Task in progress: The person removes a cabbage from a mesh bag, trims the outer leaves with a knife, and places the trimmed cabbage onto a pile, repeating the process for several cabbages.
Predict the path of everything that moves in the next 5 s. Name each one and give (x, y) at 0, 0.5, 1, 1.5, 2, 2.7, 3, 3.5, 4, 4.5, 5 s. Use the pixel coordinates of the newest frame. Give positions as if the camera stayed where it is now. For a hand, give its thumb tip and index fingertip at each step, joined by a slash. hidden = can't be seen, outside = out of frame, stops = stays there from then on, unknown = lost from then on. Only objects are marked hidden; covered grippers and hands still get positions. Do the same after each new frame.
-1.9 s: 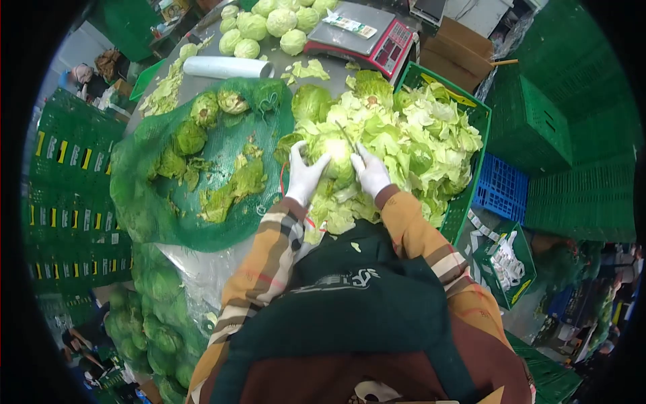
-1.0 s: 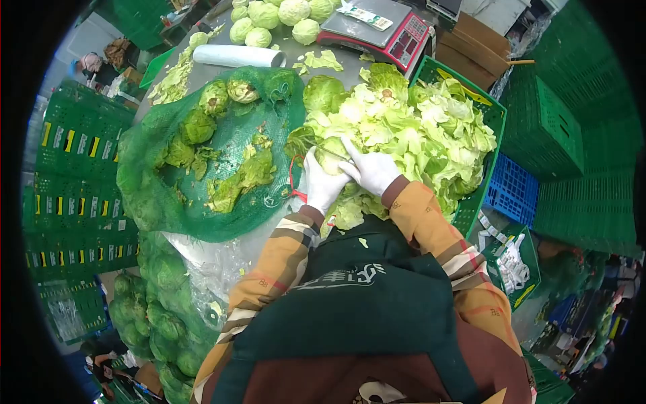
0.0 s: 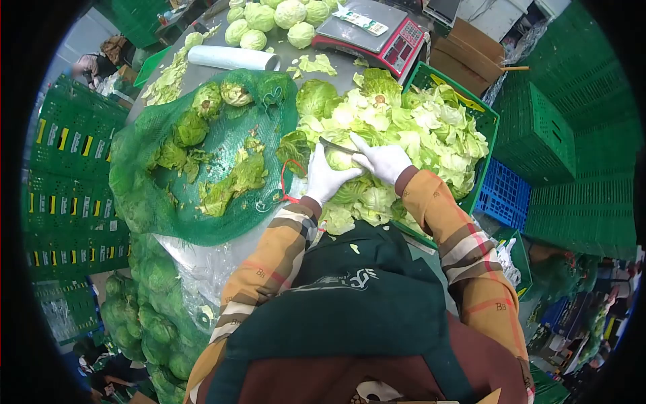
pale green cabbage: (341, 158) (331, 164) (336, 161) (337, 168) (357, 170) (342, 174) (352, 173) (364, 177) (351, 186) (339, 177) (358, 165)
curved knife: (341, 147) (380, 116) (355, 124) (360, 163) (370, 162) (361, 159) (356, 158) (367, 150) (367, 138) (357, 151) (369, 138)
left hand: (359, 171)/(331, 141) (338, 185)/(312, 151) (336, 175)/(311, 157) (336, 163)/(307, 168) (372, 182)/(342, 150) (355, 193)/(323, 164) (367, 190)/(336, 157) (372, 195)/(342, 162) (354, 212)/(336, 169) (350, 197)/(326, 159) (313, 174)/(309, 166)
right hand: (355, 159)/(354, 134) (379, 127)/(386, 122) (350, 142)/(359, 143) (353, 170)/(355, 166) (371, 177)/(380, 152) (398, 155)/(415, 143) (358, 182)/(374, 142) (370, 165)/(374, 152) (364, 169)/(382, 143) (355, 184)/(373, 151) (377, 165)/(380, 155)

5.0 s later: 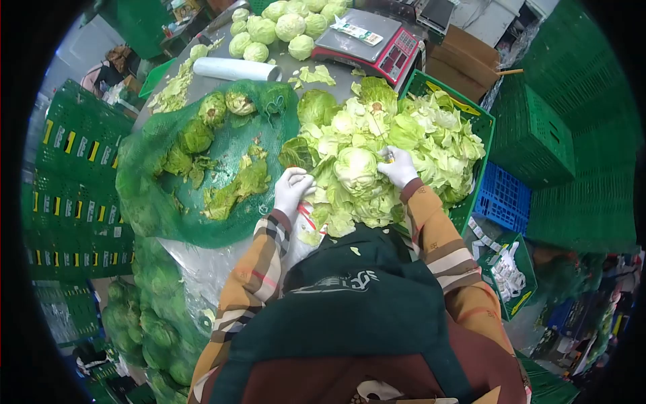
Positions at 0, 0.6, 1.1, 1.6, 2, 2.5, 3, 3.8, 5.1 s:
pale green cabbage: (356, 169) (310, 172) (312, 175) (323, 184) (328, 177) (320, 176) (324, 174) (329, 180) (328, 193)
curved knife: (365, 141) (378, 125) (406, 129) (373, 144) (323, 172) (379, 145) (319, 179) (399, 140) (336, 165)
left hand: (314, 178)/(309, 170) (296, 174)/(299, 157) (281, 165)/(315, 159) (295, 165)/(332, 165) (297, 161)/(326, 162) (287, 163)/(330, 161) (293, 163)/(329, 160) (302, 174)/(333, 162) (298, 180)/(325, 168)
right hand: (375, 167)/(378, 159) (377, 156)/(387, 130) (381, 138)/(383, 124) (360, 152)/(365, 138) (343, 186)/(349, 143) (376, 158)/(381, 138) (339, 194)/(343, 155) (388, 149)/(407, 130) (348, 183)/(352, 161)

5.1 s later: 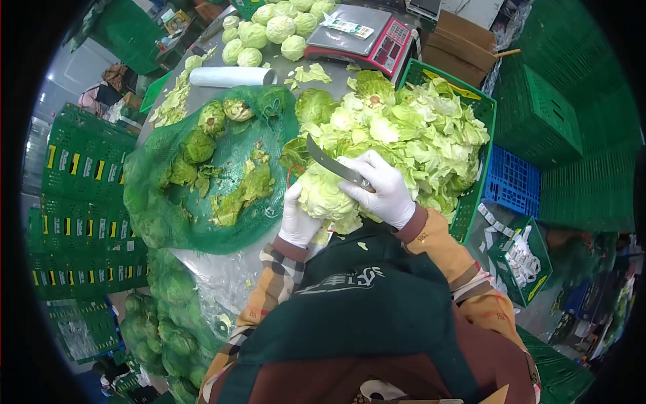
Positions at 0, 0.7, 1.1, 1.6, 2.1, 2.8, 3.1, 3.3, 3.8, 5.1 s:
pale green cabbage: (327, 192) (322, 183) (326, 181) (326, 186) (331, 190) (336, 203) (334, 209) (322, 195) (320, 174) hidden
curved knife: (332, 164) (374, 135) (352, 144) (323, 200) (380, 130) (357, 154) (375, 132) (382, 162) (381, 160) hidden
left hand: (296, 181)/(324, 167) (282, 170)/(318, 157) (290, 162)/(324, 156) (297, 173)/(331, 168) (294, 171)/(327, 164) (301, 173)/(326, 172) (299, 173)/(328, 175) (283, 169)/(318, 164) (291, 163)/(321, 154) (243, 136)/(235, 131)
right hand: (346, 180)/(347, 158) (365, 165)/(364, 151) (351, 173)/(344, 165) (341, 212)/(338, 168) (390, 141)/(383, 164) (353, 184)/(349, 158) (376, 164)/(382, 157) (370, 177)/(375, 149) (351, 204)/(356, 165) (376, 157)/(380, 137)

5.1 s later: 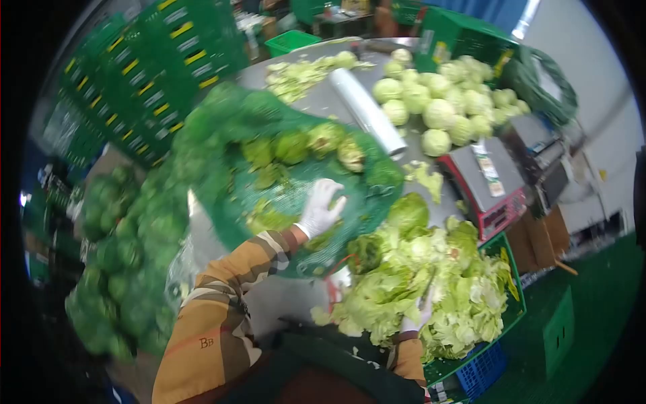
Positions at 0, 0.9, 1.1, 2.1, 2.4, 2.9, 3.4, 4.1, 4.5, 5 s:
leafy green cabbage: (258, 150) (251, 149) (244, 167) (395, 291) (398, 295) (402, 288) (386, 315) (358, 301) (352, 303) (344, 296)
curved knife: hidden hidden hidden (421, 326) (407, 302) (413, 284) (403, 290) (386, 300) (397, 286) (429, 302)
left hand: (343, 198)/(341, 186) (262, 141)/(239, 142) (242, 163)/(238, 162) (393, 314)/(388, 262) (393, 315)/(397, 268) (401, 308)/(399, 264) (376, 329)/(380, 292) (361, 302)/(349, 279) (349, 309)/(343, 281) (348, 316)/(330, 278)
right hand: (416, 297)/(432, 285) (420, 297)/(432, 285) (419, 296)/(431, 284) (413, 326)/(422, 318) (403, 323)/(409, 321) (408, 303)/(413, 302) (404, 306)/(409, 305) (377, 312)/(393, 295) (397, 295)/(401, 283) (414, 309)/(427, 295)

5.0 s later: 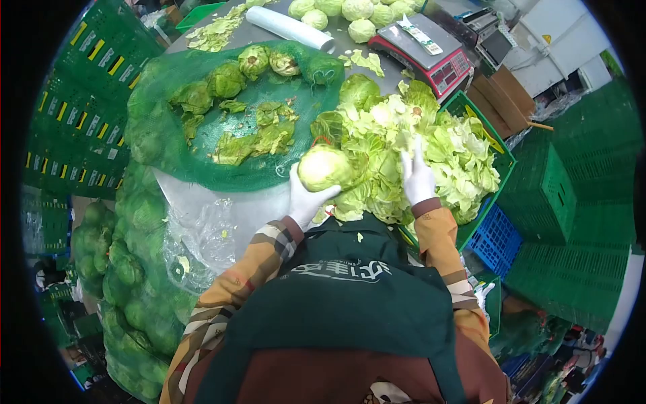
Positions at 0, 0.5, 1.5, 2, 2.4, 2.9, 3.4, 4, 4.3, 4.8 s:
leafy green cabbage: (325, 170) (342, 170) (322, 181) (354, 172) (353, 174) (352, 166) (363, 168) (352, 168) (344, 168) (331, 180)
curved knife: (409, 146) (377, 135) (336, 150) (359, 162) (407, 151) (352, 155) (372, 142) (381, 133) (384, 132) (425, 139)
left hand: (336, 186)/(305, 163) (348, 195)/(318, 151) (323, 180)/(315, 172) (368, 185)/(337, 151) (360, 190)/(337, 155) (364, 187)/(334, 149) (368, 193)/(346, 151) (360, 189)/(335, 151) (348, 191)/(324, 153) (323, 167)/(330, 171)
right hand: (398, 158)/(404, 141) (375, 154)/(391, 133) (352, 162)/(354, 147) (372, 179)/(381, 149) (414, 158)/(415, 152) (368, 174)/(374, 145) (382, 148)/(380, 135) (372, 154)/(384, 148) (371, 156)/(383, 149) (410, 162)/(422, 154)

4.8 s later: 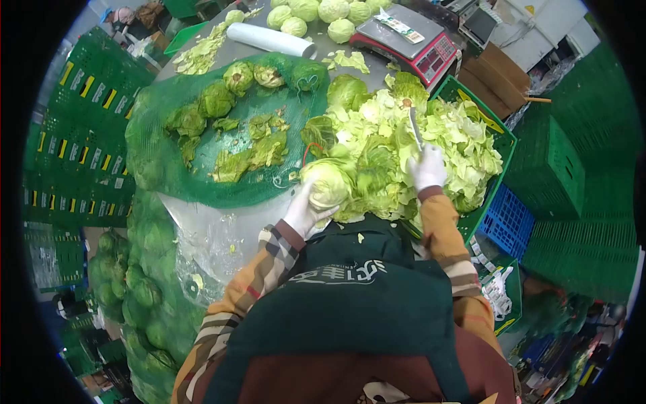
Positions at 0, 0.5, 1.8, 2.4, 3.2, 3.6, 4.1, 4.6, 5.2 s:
leafy green cabbage: (326, 185) (359, 168) (346, 173) (350, 176) (361, 183) (365, 184) (364, 172) (362, 174) (346, 172)
curved knife: (416, 130) (368, 155) (388, 143) (392, 134) (365, 137) (384, 134) (374, 159) (366, 164) (383, 143)
left hand: (315, 173)/(325, 176) (372, 186)/(347, 143) (361, 184)/(326, 153) (367, 198)/(332, 164) (369, 207)/(342, 164) (367, 208)/(345, 164) (372, 193)/(361, 149) (371, 192)/(354, 152) (365, 193)/(353, 160)
right hand: (404, 155)/(415, 146) (374, 170)/(388, 159) (375, 167)/(396, 161) (380, 155)/(397, 150) (366, 168)/(382, 151) (389, 149)/(397, 152) (378, 184)/(388, 164) (372, 187)/(381, 165) (370, 171)/(392, 150)

